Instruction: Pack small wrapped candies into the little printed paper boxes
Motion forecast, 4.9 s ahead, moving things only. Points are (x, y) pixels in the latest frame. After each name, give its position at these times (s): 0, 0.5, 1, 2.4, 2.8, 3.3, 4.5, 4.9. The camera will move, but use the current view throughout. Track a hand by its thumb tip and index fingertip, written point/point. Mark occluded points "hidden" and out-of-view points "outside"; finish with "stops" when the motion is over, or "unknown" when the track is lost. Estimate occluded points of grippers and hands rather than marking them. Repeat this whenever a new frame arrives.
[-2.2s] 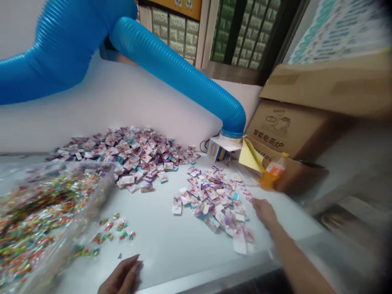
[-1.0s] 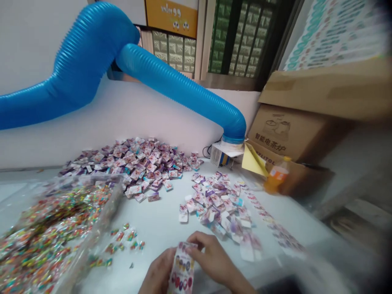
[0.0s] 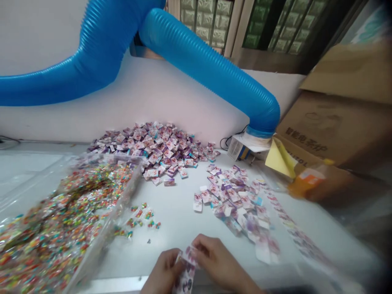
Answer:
printed nail sticker strip: (186, 270) (181, 278) (188, 264) (220, 238) (215, 238) (211, 236) (183, 238) hidden
small printed paper box: (198, 203) (198, 203) (198, 203) (205, 211) (202, 217) hidden (176, 241) (162, 250)
left hand: (193, 257)/(189, 268) (188, 250)/(184, 267) (191, 256)/(186, 266) (197, 211)/(200, 212) (198, 213)/(195, 213) (199, 225)/(202, 226) (174, 249)/(178, 234) (165, 259)/(167, 249)
right hand: (192, 250)/(191, 256) (194, 243)/(194, 248) (191, 243)/(189, 247) (224, 233)/(223, 241) (219, 234)/(218, 239) (218, 235)/(214, 237) (188, 234)/(186, 234) (170, 248)/(173, 248)

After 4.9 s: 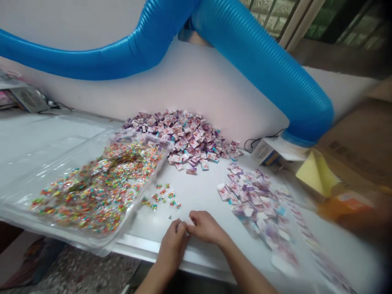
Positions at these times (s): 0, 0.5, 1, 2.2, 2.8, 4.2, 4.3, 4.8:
small printed paper box: (184, 226) (172, 225) (186, 225) (187, 231) (189, 223) (202, 232) (200, 176) hidden
left hand: (185, 235)/(187, 227) (174, 230)/(174, 222) (186, 229)/(184, 218) (190, 228)/(187, 227) (189, 222)/(188, 219) (184, 221)/(183, 213) (183, 218)/(181, 214) (188, 219)/(182, 214)
right hand: (191, 226)/(193, 227) (183, 206)/(184, 207) (193, 219)/(191, 221) (190, 231)/(184, 233) (191, 221)/(185, 221) (195, 220)/(192, 222) (217, 183)/(207, 184) (303, 220)/(301, 214)

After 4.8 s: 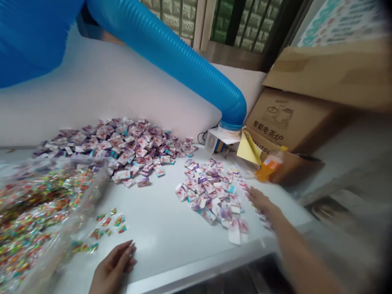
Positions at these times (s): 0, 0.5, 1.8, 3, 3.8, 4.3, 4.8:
printed nail sticker strip: hidden (264, 191) (146, 285) (156, 248) (173, 237) (178, 232) (182, 227)
small printed paper box: hidden hidden hidden hidden hidden (191, 165) (163, 197)
left hand: (133, 249)/(132, 243) (141, 236)/(138, 230) (151, 253)/(154, 254) (147, 242)/(152, 240) (165, 199)/(167, 198) (191, 161)/(189, 160) (161, 195)/(165, 193)
right hand: (247, 193)/(247, 188) (258, 183)/(253, 180) (153, 242)/(152, 239) (154, 248)/(151, 251) (179, 233)/(177, 240) unknown

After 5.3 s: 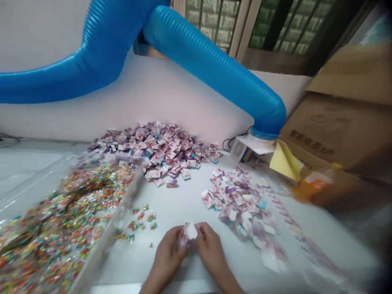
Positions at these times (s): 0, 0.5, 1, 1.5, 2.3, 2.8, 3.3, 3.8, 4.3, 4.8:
printed nail sticker strip: (199, 234) (185, 234) hidden hidden hidden hidden hidden hidden hidden hidden
small printed paper box: (187, 234) (176, 239) (159, 245) (154, 248) (170, 250) (170, 249) (168, 251) (170, 247) (169, 247) (165, 245)
left hand: (186, 243)/(187, 229) (177, 245)/(176, 232) (155, 259)/(157, 241) (153, 259)/(154, 242) (173, 252)/(169, 239) (173, 254)/(168, 240) (168, 250)/(170, 250) (169, 246)/(170, 243) (170, 239)/(171, 240) (166, 246)/(164, 237)
right hand: (199, 227)/(196, 231) (194, 230)/(192, 237) (162, 236)/(164, 238) (164, 227)/(166, 229) (177, 245)/(170, 245) (176, 239)/(174, 233) (174, 248)/(171, 255) (172, 249)/(170, 243) (176, 247)/(166, 247) (175, 260)/(164, 246)

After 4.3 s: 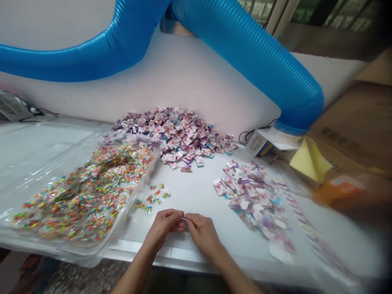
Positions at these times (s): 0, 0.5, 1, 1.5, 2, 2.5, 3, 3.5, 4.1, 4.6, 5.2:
printed nail sticker strip: hidden hidden hidden hidden (201, 177) (191, 240) (186, 252) (193, 236) (194, 232) (196, 225) (206, 223)
left hand: (184, 213)/(185, 215) (181, 218)/(178, 211) (181, 218)/(178, 218) (182, 219)/(178, 218) (219, 206)/(231, 202) (203, 212)/(205, 215) (196, 224)/(193, 233) (196, 231)/(190, 239) (193, 232)/(196, 215) (196, 224)/(193, 228) (205, 215)/(200, 224)
right hand: (189, 221)/(180, 220) (187, 232)/(178, 218) (268, 162)/(269, 158) (301, 209)/(298, 210) (243, 224)/(232, 208) (206, 212)/(205, 214) (198, 224)/(197, 228) (200, 218)/(199, 219) (196, 224)/(197, 216) (197, 227)/(196, 232) (208, 214)/(207, 223)

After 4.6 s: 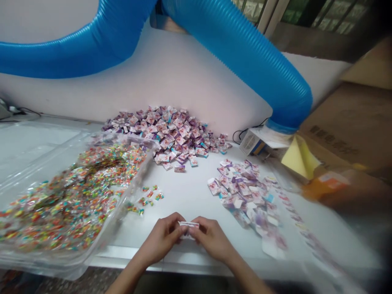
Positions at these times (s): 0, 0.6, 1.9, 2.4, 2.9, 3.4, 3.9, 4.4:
printed nail sticker strip: (189, 228) (199, 225) (204, 210) hidden hidden hidden hidden hidden
small printed paper box: (214, 186) (214, 186) (196, 211) (157, 225) (164, 220) (176, 221) (175, 223) (171, 226)
small wrapped candy: hidden hidden hidden (167, 195) (173, 203) (179, 216) hidden hidden
left hand: (189, 227)/(186, 231) (198, 217)/(193, 227) (191, 218)/(198, 205) (158, 232)/(158, 219) (164, 228)/(164, 215) (177, 226)/(174, 212) (178, 228)/(174, 218) (168, 225)/(170, 229)
right hand: (190, 230)/(189, 235) (202, 216)/(200, 225) (211, 208)/(207, 208) (165, 199)/(164, 197) (175, 203)/(173, 202) (184, 216)/(182, 220) (178, 220)/(179, 225) (174, 225)/(176, 229)

